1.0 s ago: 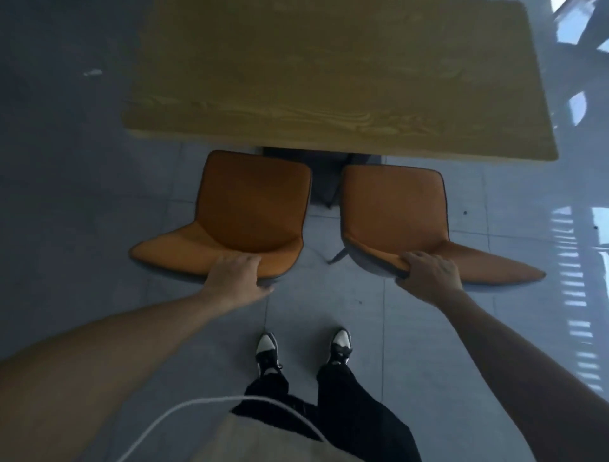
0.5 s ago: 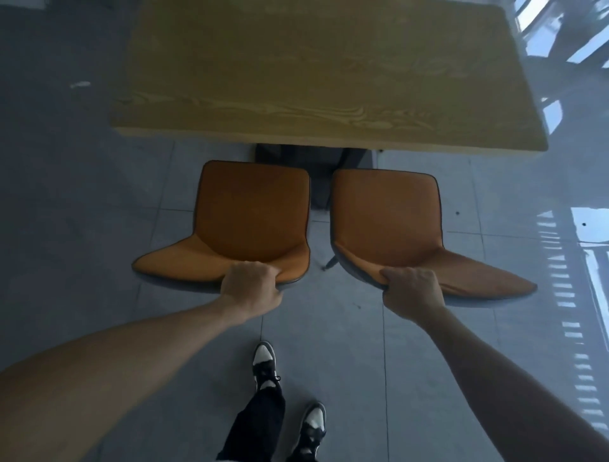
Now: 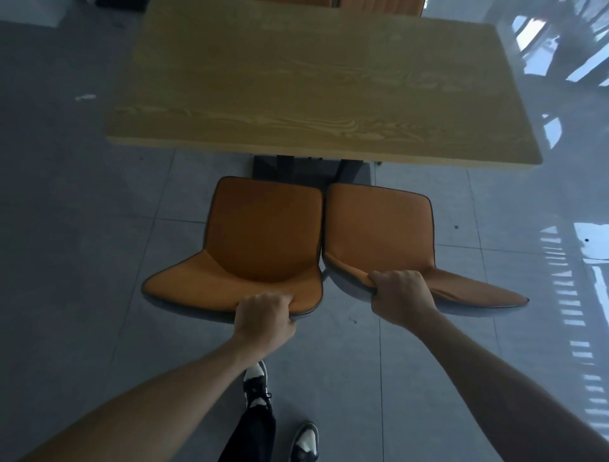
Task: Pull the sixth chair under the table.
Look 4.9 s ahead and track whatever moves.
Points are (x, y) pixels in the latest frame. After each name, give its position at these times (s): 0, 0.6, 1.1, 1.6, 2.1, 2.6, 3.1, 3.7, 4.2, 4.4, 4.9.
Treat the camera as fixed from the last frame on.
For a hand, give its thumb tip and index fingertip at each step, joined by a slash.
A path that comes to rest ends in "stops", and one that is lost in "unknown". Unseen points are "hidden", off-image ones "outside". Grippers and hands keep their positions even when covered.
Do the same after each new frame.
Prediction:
orange padded chair: (253, 252) (261, 238) (260, 244) (265, 226) (266, 238) (260, 231) (254, 228) (253, 229) (257, 226) (259, 223) (256, 233)
orange padded chair: (388, 250) (396, 238) (397, 244) (398, 229) (398, 234) (394, 232) (386, 232) (388, 235) (390, 233) (389, 229) (390, 238)
left hand: (283, 323)/(278, 320) (303, 291)/(298, 287) (301, 308)/(297, 297) (302, 280)/(300, 267) (304, 294)/(299, 285) (290, 296)/(285, 289) (286, 295)/(280, 289) (313, 281)/(292, 271) (310, 262)/(279, 284) (309, 262)/(281, 281) (308, 265)/(284, 288)
right hand: (380, 292)/(379, 294) (385, 277)/(384, 279) (391, 293)/(389, 294) (387, 277)/(388, 277) (384, 278)/(385, 281) (380, 278)/(381, 280) (373, 279)/(373, 281) (362, 256)/(372, 274) (382, 256)/(392, 284) (383, 259)/(392, 282) (378, 259)/(385, 281)

